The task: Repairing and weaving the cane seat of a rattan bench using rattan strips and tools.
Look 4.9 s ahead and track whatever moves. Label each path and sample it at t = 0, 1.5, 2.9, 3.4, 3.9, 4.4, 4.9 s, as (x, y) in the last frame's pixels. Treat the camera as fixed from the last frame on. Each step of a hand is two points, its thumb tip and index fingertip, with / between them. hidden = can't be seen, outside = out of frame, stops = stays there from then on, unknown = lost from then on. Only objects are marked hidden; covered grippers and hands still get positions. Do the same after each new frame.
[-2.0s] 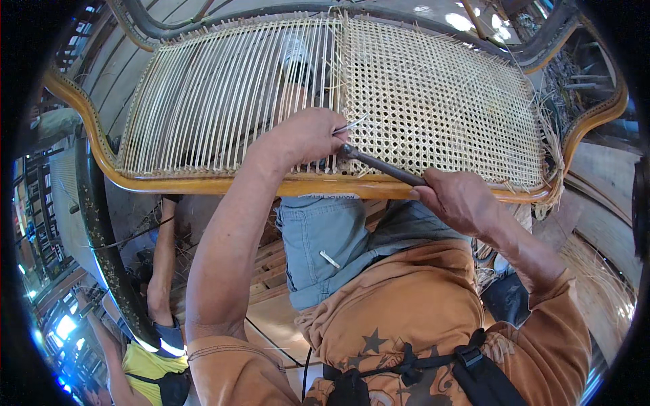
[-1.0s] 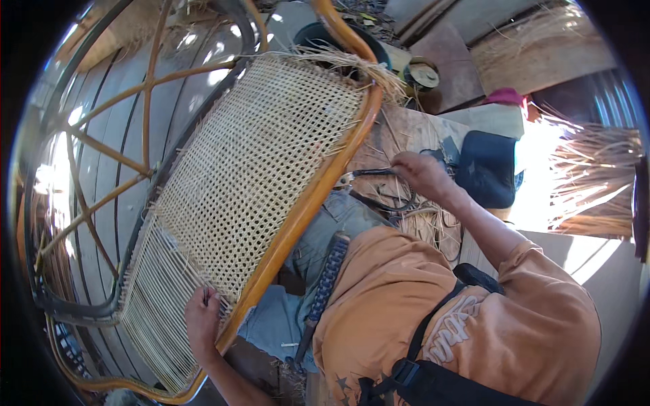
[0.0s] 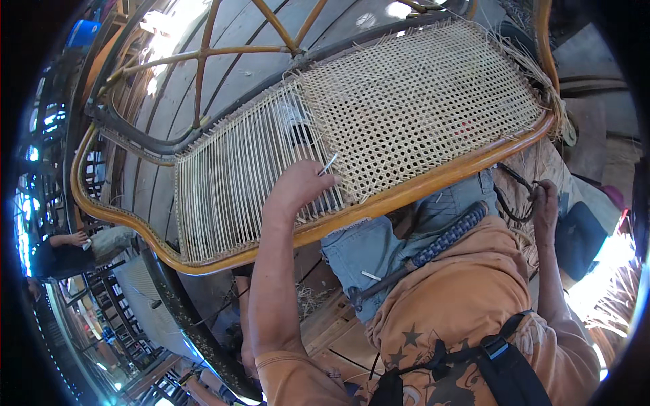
hammer with blue wrapped handle: (416, 262) (416, 262) (416, 262) (416, 262) (416, 262) (418, 263) (437, 225)
small knife with black handle: (325, 168) hidden (338, 206) (346, 200) (365, 198) (327, 204) (291, 209)
left hand: (336, 180)/(316, 187) (344, 187)/(325, 185) (337, 217)/(334, 208) (338, 207)/(336, 201) (347, 206)/(345, 202) (309, 191)/(305, 189) (306, 203)/(308, 206)
right hand: (538, 188)/(537, 184) (296, 171)/(310, 187) (446, 167)/(455, 172) (448, 165)/(455, 169) (447, 162)/(453, 165) (429, 262)/(425, 252) (447, 244)/(454, 224)

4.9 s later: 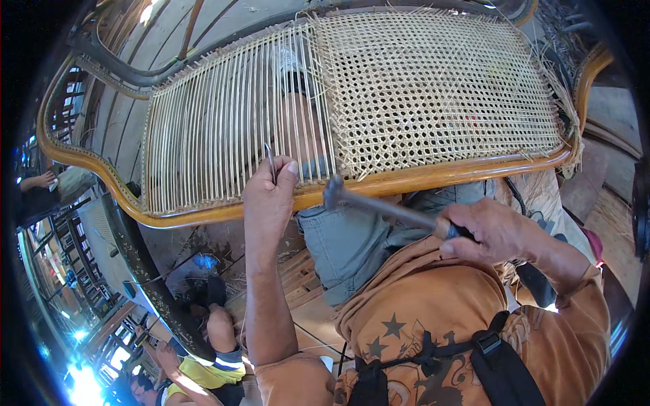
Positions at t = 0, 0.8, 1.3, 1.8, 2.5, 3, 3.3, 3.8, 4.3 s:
hammer with blue wrapped handle: (437, 225) (426, 223) (393, 254) (394, 235) (399, 228) stops
small knife with black handle: (272, 170) (312, 153) (339, 147) (297, 128) (309, 162) (305, 144) (322, 146) (330, 146) hidden
left hand: (291, 166)/(292, 169) (319, 160)/(311, 157) (337, 154)/(327, 151) (300, 133)/(291, 136) (325, 161)/(312, 167) (320, 151)/(312, 146) (327, 155)/(318, 152) (326, 155)/(318, 149) (293, 127)/(283, 127)
right hand: (445, 250)/(454, 229) (438, 242)/(446, 226) (405, 264)/(403, 248) (421, 240)/(417, 219) (488, 230)/(490, 231) (490, 234)/(490, 233) (494, 231)/(495, 232) (494, 231)/(496, 233) (522, 190)/(522, 189)

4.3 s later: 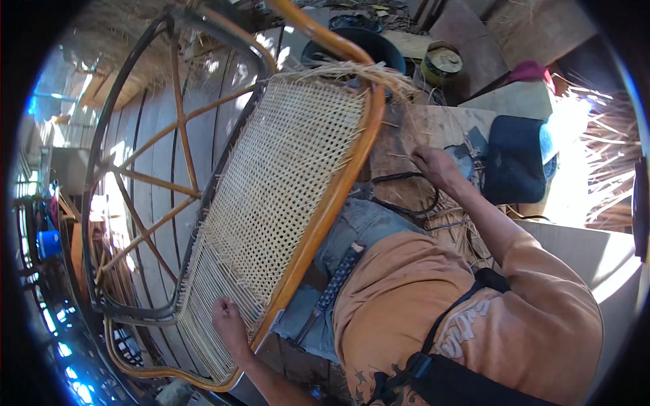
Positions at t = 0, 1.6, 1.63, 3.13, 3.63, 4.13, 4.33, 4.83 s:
small knife with black handle: hidden hidden hidden (258, 310) (259, 310) (258, 308) (258, 313) (259, 329)
left hand: (234, 302)/(233, 304) (301, 286)/(302, 290) (300, 293)/(301, 296) (261, 316)/(262, 312) (265, 309)/(258, 310) (264, 305)/(259, 309) unknown
right hand: (413, 158)/(415, 155) (382, 120)/(379, 120) (364, 129)/(358, 131) (276, 285)/(273, 284) (278, 269)/(273, 270) (283, 274)/(281, 274) (283, 273)/(282, 273) (274, 267)/(274, 265)

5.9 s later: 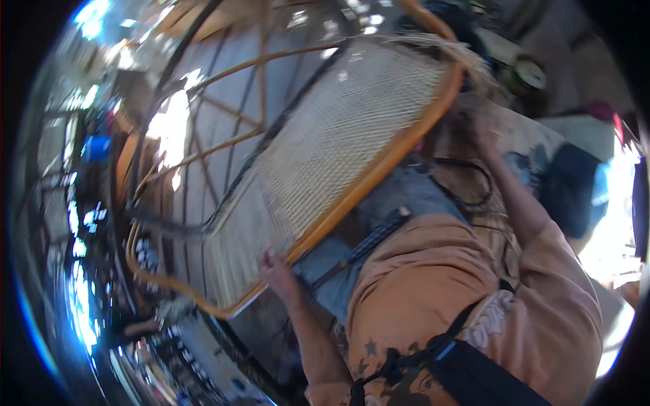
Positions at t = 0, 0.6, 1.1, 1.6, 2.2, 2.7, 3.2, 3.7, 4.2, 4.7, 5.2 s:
small knife with black handle: (298, 258) (344, 253) (349, 226) (321, 260) (262, 264) (269, 263) (257, 267) (303, 260) (336, 211) (353, 211) (334, 228)
left hand: (269, 250)/(270, 249) (354, 236)/(356, 219) (300, 254)/(300, 246) (322, 254)/(325, 242) (252, 258)/(262, 256) (257, 256)/(264, 255) (243, 256)/(250, 254) (302, 246)/(308, 244) (355, 201)/(360, 199) (368, 208)/(372, 209) (349, 222)/(355, 222)
right hand: (458, 119)/(460, 116) (365, 252)/(349, 248) (348, 238)/(353, 235) (339, 274)/(328, 253) (370, 185)/(370, 183) (367, 187)/(371, 184) (484, 161)/(486, 157) (489, 144)/(491, 140) (515, 118)/(512, 124) (474, 148)/(476, 145) (533, 218)/(533, 217)

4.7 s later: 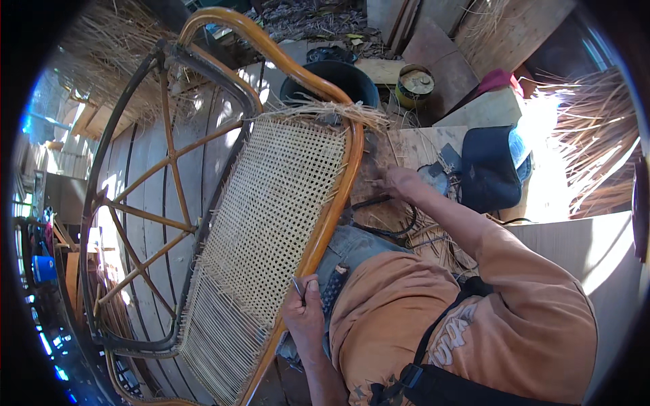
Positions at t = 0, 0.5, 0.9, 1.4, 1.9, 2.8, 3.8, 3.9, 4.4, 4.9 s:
hammer with blue wrapped handle: (330, 292) (330, 292) (330, 292) (330, 292) (330, 292) (323, 319) (354, 290) (356, 289) (382, 263) (382, 263)
small knife with black handle: (300, 290) (290, 310) (281, 327) (286, 371) (269, 378) (232, 382) (241, 267) (239, 273) (133, 311) hidden
rattan bench with woven cane seat: (236, 282) (236, 282) (236, 282) (236, 287) (245, 282) (205, 298) stops
long rattan strip: hidden hidden hidden hidden hidden hidden (278, 215) (268, 224) (216, 236) (129, 379)
left hand: (312, 283)/(315, 282) (301, 300)/(306, 298) (289, 317)/(293, 313) (266, 372)/(274, 369) (251, 370)/(260, 369) (226, 367)/(232, 368) (242, 258)/(247, 263) (242, 266)/(247, 271) (136, 310)/(135, 311) outside
right hand: (385, 183)/(386, 179) (462, 214)/(463, 212) (404, 209)/(400, 205) (354, 87)/(354, 72) (328, 76)/(328, 66) (331, 311)/(329, 304) (305, 210)/(300, 204) (295, 206)/(288, 199) (306, 178)/(297, 171) (307, 170)/(299, 165)

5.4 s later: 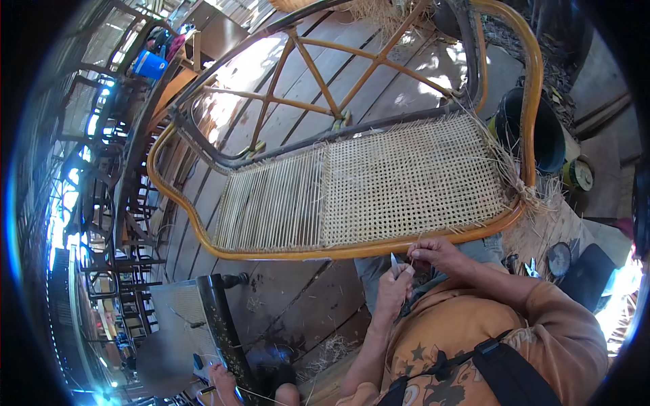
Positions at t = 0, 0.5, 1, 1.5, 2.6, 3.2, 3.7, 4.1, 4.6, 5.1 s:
small knife with black handle: (396, 270) (345, 319) (336, 285) (398, 267) (333, 288) (428, 262) (413, 275) (376, 282) (366, 260) (262, 315)
long rattan strip: (410, 260) (407, 258) (414, 268) (432, 231) (565, 155) (449, 246) (452, 257) (390, 254) (438, 216) (284, 354)
round metal lid: (559, 259) (559, 259) (559, 259) (559, 259) (559, 259) (558, 262) (439, 256) (389, 263) (388, 238) hidden
left hand: (411, 267)/(413, 272) (363, 319)/(363, 322) (353, 283)/(348, 280) (414, 266)/(413, 268) (339, 274)/(339, 278) (442, 261)/(443, 261) (431, 280)/(429, 286) (390, 274)/(393, 281) (382, 255)/(382, 254) (268, 311)/(265, 312)
right hand: (412, 250)/(408, 254) (452, 168)/(450, 175) (445, 194)/(441, 196) (458, 172)/(453, 175) (592, 145)/(588, 140) (560, 251)/(563, 246) (457, 242)/(456, 233) (410, 241)/(411, 234) (393, 220)/(388, 209) unknown

